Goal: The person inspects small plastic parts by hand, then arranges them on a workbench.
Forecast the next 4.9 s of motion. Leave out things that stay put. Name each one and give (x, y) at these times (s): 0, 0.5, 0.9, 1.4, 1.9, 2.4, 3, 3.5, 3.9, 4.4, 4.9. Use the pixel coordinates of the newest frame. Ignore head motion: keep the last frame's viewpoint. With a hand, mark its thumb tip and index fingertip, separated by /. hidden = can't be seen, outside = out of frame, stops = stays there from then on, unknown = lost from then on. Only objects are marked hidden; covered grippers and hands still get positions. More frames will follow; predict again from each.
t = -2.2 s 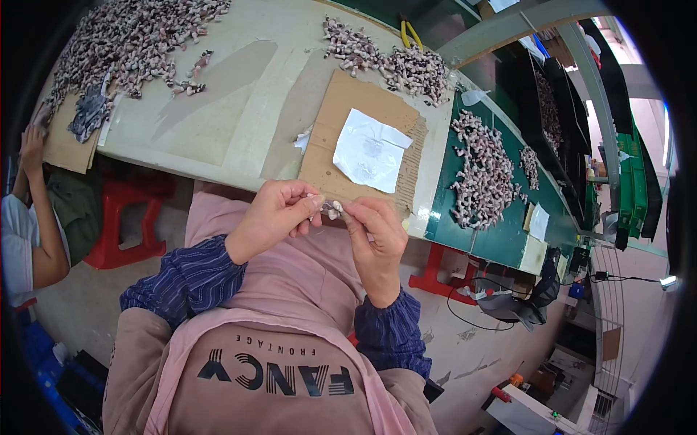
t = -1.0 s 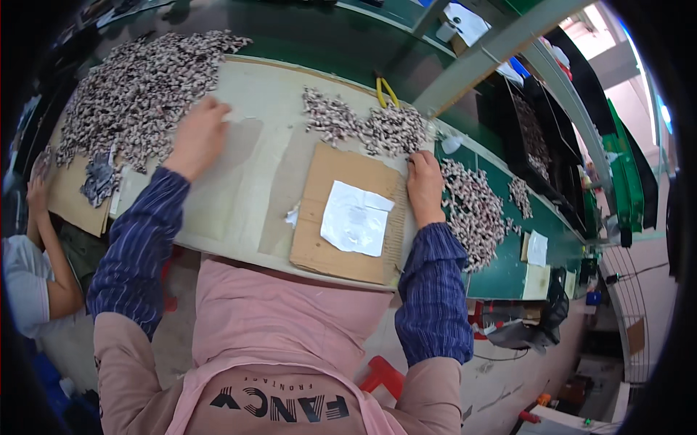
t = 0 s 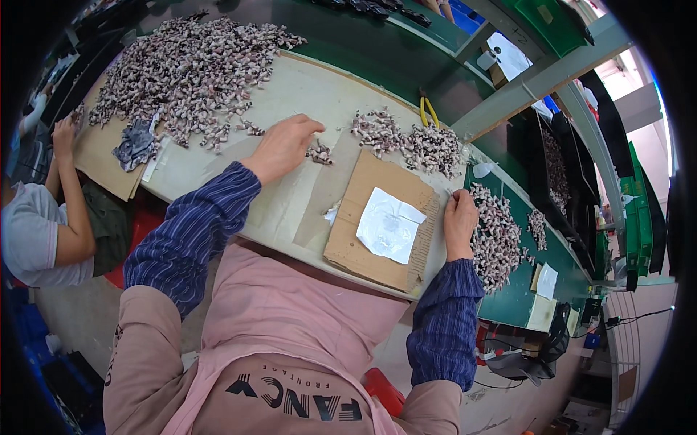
small purple and white figurine: (317, 150) (319, 149) (312, 225) (329, 272) (352, 268) (352, 273) (348, 286) (338, 277) (260, 164) (253, 144) (253, 144)
small purple and white figurine: (325, 158) (325, 158) (325, 158) (325, 158) (325, 158) (325, 158) (325, 158) (325, 158) (325, 158) (325, 158) (317, 179)
tiny white plastic part: (450, 195) (440, 233) (400, 246) (387, 244) (382, 262) (361, 273) (354, 286) (341, 278) hidden hidden hidden
left hand: (311, 141)/(318, 132) (318, 139)/(316, 136) (307, 215)/(318, 210) (320, 269)/(329, 265) (348, 263)/(350, 266) (345, 266)/(348, 273) (343, 276)/(342, 284) (336, 271)/(336, 277) (252, 153)/(248, 153) (323, 151)/(330, 146) (315, 175)/(313, 175)
right hand: (453, 200)/(455, 197) (445, 238)/(445, 232) (405, 250)/(409, 245) (393, 248)/(394, 243) (389, 270)/(392, 264) (366, 282)/(371, 276) (356, 296)/(360, 288) (346, 286)/(350, 281) (461, 195)/(462, 184) (460, 187)/(461, 185) (437, 229)/(439, 224)

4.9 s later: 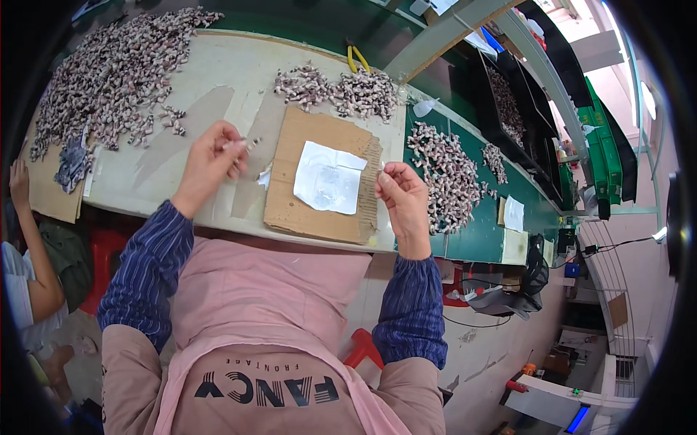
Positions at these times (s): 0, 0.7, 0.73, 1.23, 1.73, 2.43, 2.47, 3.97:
small purple and white figurine: (244, 147) (295, 248) (295, 247) (288, 243) (292, 235) (290, 243) (289, 243) hidden
tiny white plastic part: (382, 166) (310, 251) (312, 245) (334, 198) (331, 206) (300, 243) (299, 243) hidden
left hand: (242, 144)/(240, 144) (293, 242)/(300, 239) (290, 240)/(298, 237) (282, 237)/(294, 234) (284, 230)/(290, 234) (284, 234)/(287, 244) (285, 235)/(288, 244) (278, 88)/(269, 86)
right hand: (382, 174)/(383, 169) (314, 257)/(316, 249) (321, 250)/(322, 242) (341, 202)/(341, 197) (340, 214)/(339, 207) (308, 251)/(307, 242) (307, 252)/(306, 242) (382, 137)/(391, 143)

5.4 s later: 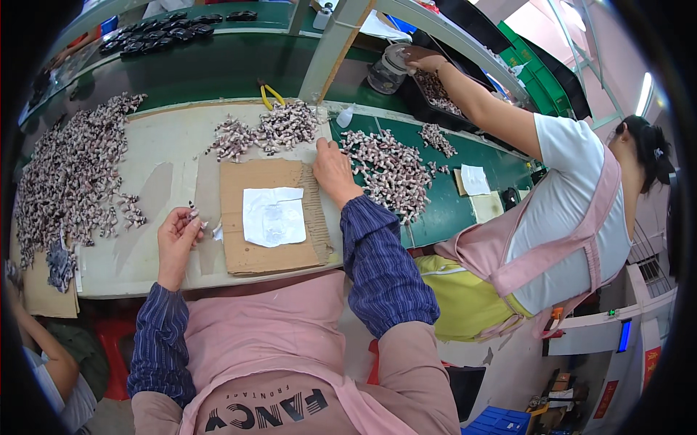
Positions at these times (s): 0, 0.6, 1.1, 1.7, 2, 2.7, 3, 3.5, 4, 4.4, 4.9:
small purple and white figurine: (196, 219) (233, 244) (239, 259) (253, 272) (255, 272) (258, 270) (262, 276) (254, 279) (123, 203) hidden hidden
small purple and white figurine: hidden hidden hidden hidden hidden hidden hidden hidden hidden (216, 143) (201, 168)
tiny white plastic part: hidden (252, 255) (293, 250) (288, 232) (286, 235) (270, 262) (267, 272) (257, 276) hidden hidden hidden
tiny white plastic part: hidden hidden hidden hidden hidden hidden hidden hidden hidden (320, 147) (324, 170)
left hand: (197, 219)/(196, 213) (238, 249)/(235, 240) (235, 260)/(239, 247) (243, 274)/(254, 267) (245, 272)/(255, 270) (248, 271)/(255, 268) (252, 275)/(260, 275) (246, 271)/(249, 275) (123, 203)/(121, 199) (207, 144)/(213, 140) (202, 160)/(191, 158)
right hand: (322, 155)/(322, 147) (263, 262)/(257, 252) (294, 258)/(289, 252) (296, 233)/(293, 228) (294, 236)/(291, 232) (283, 263)/(281, 256) (278, 276)/(274, 268) (266, 281)/(263, 275) (321, 137)/(317, 129) (324, 147)/(327, 144) (326, 166)/(321, 162)

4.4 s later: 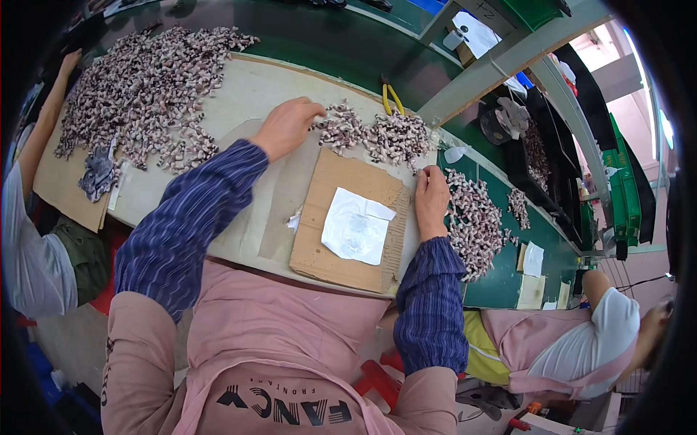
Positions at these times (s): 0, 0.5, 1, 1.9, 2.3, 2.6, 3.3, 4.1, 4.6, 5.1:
small purple and white figurine: (319, 122) (292, 139) (280, 179) (286, 280) (298, 284) (307, 279) (311, 283) (310, 305) (227, 168) hidden
tiny white plastic part: (418, 171) (418, 199) (413, 253) (363, 247) (355, 246) (353, 257) (317, 282) (314, 302) hidden hidden
left hand: (310, 120)/(317, 118) (296, 132)/(285, 125) (275, 173)/(278, 167) (278, 270)/(288, 259) (286, 274)/(295, 266) (294, 270)/(299, 262) (301, 274)/(303, 270) (306, 293)/(295, 311) (226, 162)/(219, 158) (300, 133)/(302, 126)
right hand: (422, 172)/(426, 171) (422, 197)/(419, 190) (418, 249)/(419, 247) (371, 253)/(373, 248) (361, 249)/(363, 246) (356, 263)/(358, 259) (324, 290)/(325, 284) (314, 308)/(316, 303) (424, 189)/(427, 182) (422, 177)/(423, 176)

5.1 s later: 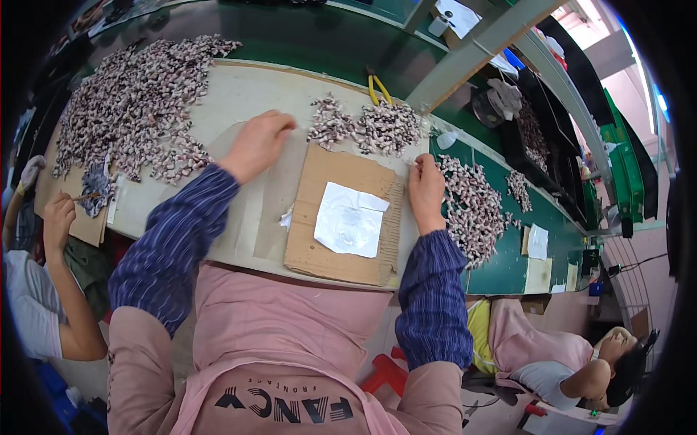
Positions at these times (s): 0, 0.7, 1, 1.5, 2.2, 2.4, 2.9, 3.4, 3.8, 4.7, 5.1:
small purple and white figurine: hidden (270, 154) (261, 209) (259, 207) (290, 266) (294, 263) (312, 261) (309, 278) (307, 283) hidden hidden
tiny white plastic part: hidden (408, 189) (398, 214) (362, 240) (352, 240) (353, 243) (324, 265) (316, 276) hidden hidden hidden
tiny white plastic part: hidden hidden hidden hidden hidden hidden hidden hidden hidden (409, 155) (398, 193)
left hand: (287, 131)/(289, 125) (262, 166)/(257, 166) (252, 214)/(243, 221) (260, 215)/(257, 198) (283, 263)/(300, 249) (288, 257)/(294, 252) (299, 260)/(302, 250) (295, 266)/(296, 272) (306, 273)/(304, 279) (275, 133)/(276, 129) (282, 143)/(281, 134)
right hand: (416, 166)/(417, 164) (411, 193)/(414, 188) (399, 223)/(399, 218) (371, 245)/(372, 239) (361, 243)/(360, 239) (360, 246)/(359, 242) (333, 274)/(336, 265) (328, 283)/(326, 278) (317, 286)/(320, 281) (409, 159)/(411, 153) (398, 201)/(399, 193)

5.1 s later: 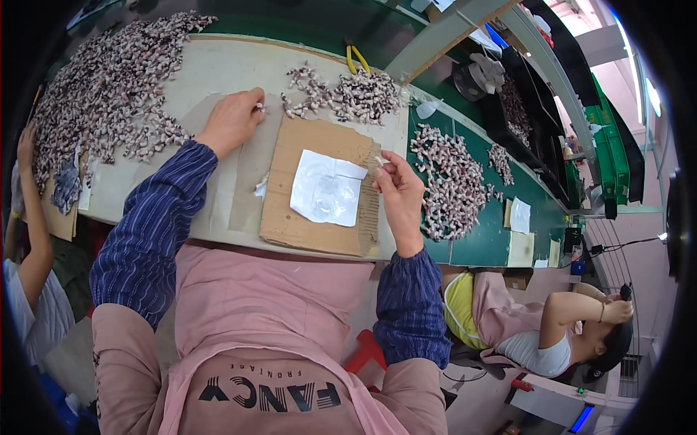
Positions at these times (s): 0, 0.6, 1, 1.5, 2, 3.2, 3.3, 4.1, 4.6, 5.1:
small purple and white figurine: (260, 107) (259, 252) (271, 253) (288, 253) (288, 261) hidden hidden hidden hidden hidden
small purple and white figurine: hidden hidden hidden hidden hidden hidden hidden (259, 141) (265, 140) (257, 192)
tiny white plastic part: (380, 161) (334, 206) (336, 209) (309, 243) (296, 256) hidden hidden hidden hidden hidden
tiny white plastic part: hidden hidden hidden hidden hidden hidden hidden (389, 184) (378, 207) (356, 221)
left hand: (261, 113)/(260, 104) (249, 236)/(260, 236) (261, 243)/(270, 242) (278, 245)/(284, 245) (278, 251)/(281, 254) (229, 114)/(232, 105) (241, 113)/(243, 105) (243, 142)/(240, 137) (260, 145)/(265, 132) (264, 187)/(266, 176)
right hand: (379, 170)/(380, 161) (343, 213)/(339, 205) (342, 214)/(340, 210) (321, 250)/(323, 243) (305, 265)/(304, 258) (400, 118)/(403, 117) (400, 120)/(404, 118) (394, 192)/(394, 180) (379, 213)/(382, 207) (359, 226)/(356, 219)

